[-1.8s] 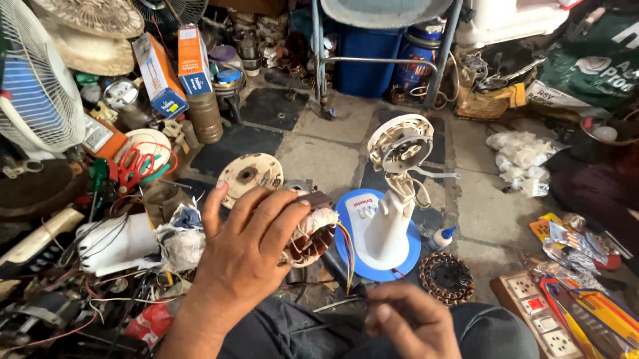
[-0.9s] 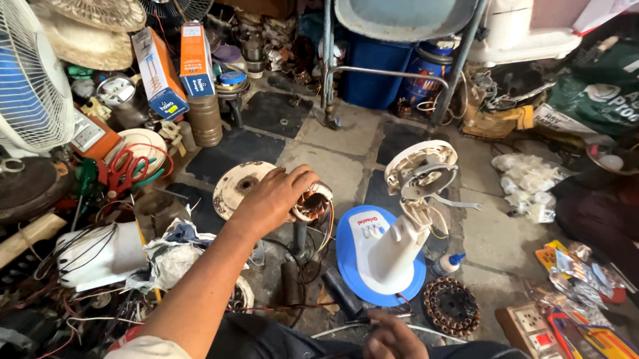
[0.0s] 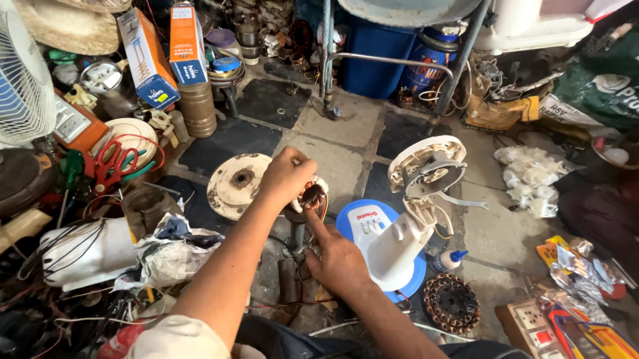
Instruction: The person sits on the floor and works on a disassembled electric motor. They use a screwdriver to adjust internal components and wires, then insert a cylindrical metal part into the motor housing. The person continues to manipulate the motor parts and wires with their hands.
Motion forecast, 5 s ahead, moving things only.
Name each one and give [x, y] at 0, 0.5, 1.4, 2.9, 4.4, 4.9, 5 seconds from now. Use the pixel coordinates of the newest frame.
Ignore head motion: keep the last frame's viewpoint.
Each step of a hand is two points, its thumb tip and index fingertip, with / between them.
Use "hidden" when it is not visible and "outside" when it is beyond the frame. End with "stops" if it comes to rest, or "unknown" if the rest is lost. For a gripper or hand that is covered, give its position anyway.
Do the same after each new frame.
copper-wound motor stator with coloured wires: [310, 195] [306, 194] [308, 199] [305, 203] stops
long thin metal tool (screwdriver or file): hidden hidden hidden hidden outside [395, 347] [381, 343]
left hand: [310, 162]/[305, 161] [297, 159]/[295, 168] [304, 163]/[302, 167] stops
right hand: [309, 254]/[311, 205] [294, 244]/[301, 198] [310, 266]/[313, 214] [345, 277]/[343, 258] outside/[336, 348] [398, 354]/[387, 329] outside/[375, 352]

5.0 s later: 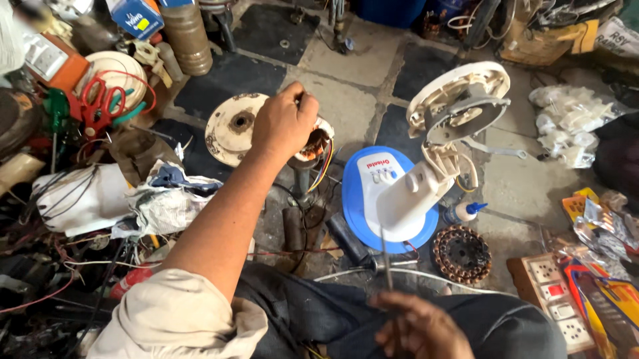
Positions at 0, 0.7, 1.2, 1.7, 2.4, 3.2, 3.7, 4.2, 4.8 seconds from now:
long thin metal tool (screwdriver or file): [389, 284] [327, 177] [309, 156] hidden hidden hidden hidden hidden hidden
right hand: [416, 316]/[383, 293] [339, 208]/[333, 175] [322, 176]/[311, 157] [317, 174]/[309, 158] [316, 177]/[308, 158] [311, 173]/[301, 154] [310, 172]/[304, 152] [309, 172]/[301, 155] [305, 169]/[299, 150]

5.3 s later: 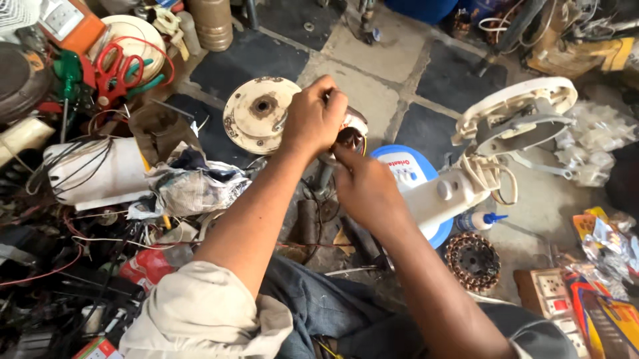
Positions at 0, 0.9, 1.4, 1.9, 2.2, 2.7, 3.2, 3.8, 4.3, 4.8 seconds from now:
left hand: [341, 93]/[338, 97] [340, 93]/[338, 99] [342, 95]/[338, 101] [338, 94]/[335, 101] [337, 93]/[336, 100] [337, 92]/[336, 99] [336, 90]/[334, 99] [325, 104]/[332, 109] stops
right hand: [340, 165]/[335, 152] [343, 169]/[337, 151] [340, 165]/[333, 150] [343, 163]/[333, 146] [355, 162]/[344, 143] [343, 162]/[333, 147] [341, 162]/[333, 144] [350, 166]/[341, 147] [339, 173]/[330, 154] [334, 166]/[328, 156]

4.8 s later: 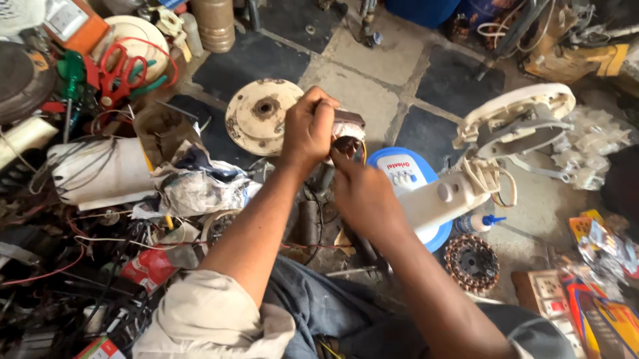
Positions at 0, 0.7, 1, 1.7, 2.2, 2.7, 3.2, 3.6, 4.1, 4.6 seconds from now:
left hand: [325, 103]/[333, 108] [327, 106]/[334, 110] [324, 103]/[332, 108] [324, 107]/[331, 111] [323, 109]/[330, 114] [322, 109]/[330, 114] [323, 108]/[333, 114] [323, 108]/[333, 114] [321, 108]/[329, 113] [321, 116]/[326, 114]
right hand: [336, 167]/[329, 157] [338, 169]/[333, 156] [335, 165]/[330, 150] [336, 168]/[329, 154] [337, 171]/[328, 159] [336, 170]/[328, 148] [357, 170]/[350, 149] [344, 174]/[339, 156] [334, 163]/[328, 148] [331, 164]/[328, 161]

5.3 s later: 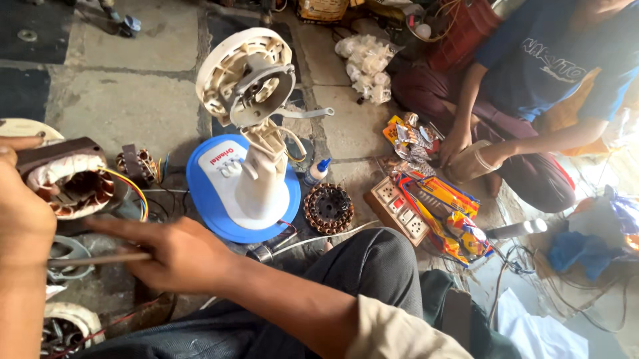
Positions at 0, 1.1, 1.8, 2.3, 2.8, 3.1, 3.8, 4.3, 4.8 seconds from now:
copper-wound motor stator with coloured wires: [68, 183] [75, 176] [92, 175] [104, 174] [104, 179] [110, 175] [110, 167] [108, 166] [114, 171]
long thin metal tool (screwdriver or file): [100, 259] [80, 242] [273, 245] [257, 249] [237, 254] [157, 225] [110, 191] [106, 195] [102, 199]
right hand: [139, 264]/[105, 220] [129, 250]/[102, 205] [272, 271]/[265, 254] [265, 274]/[259, 263] [257, 279]/[245, 257] [196, 264]/[181, 229] [134, 231]/[116, 199] [120, 223]/[96, 195] [117, 223]/[95, 193]

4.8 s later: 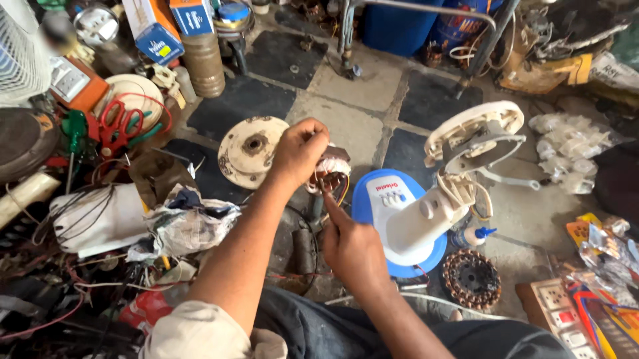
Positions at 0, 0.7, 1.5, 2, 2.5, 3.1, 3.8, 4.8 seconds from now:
long thin metal tool (screwdriver or file): [323, 188] [328, 182] [333, 175] [333, 177] [333, 178] hidden hidden [333, 177]
left hand: [322, 132]/[324, 137] [316, 133]/[321, 134] [307, 135]/[312, 140] [312, 137]/[321, 139] [310, 138]/[319, 139] [317, 133]/[320, 139] [313, 136]/[315, 138] [303, 135]/[310, 141]
right hand: [326, 209]/[321, 182] [332, 212]/[330, 189] [335, 216]/[335, 184] [334, 218]/[335, 186] [335, 216]/[334, 186] [328, 216]/[327, 188] [326, 208]/[323, 187] [335, 217]/[332, 189]

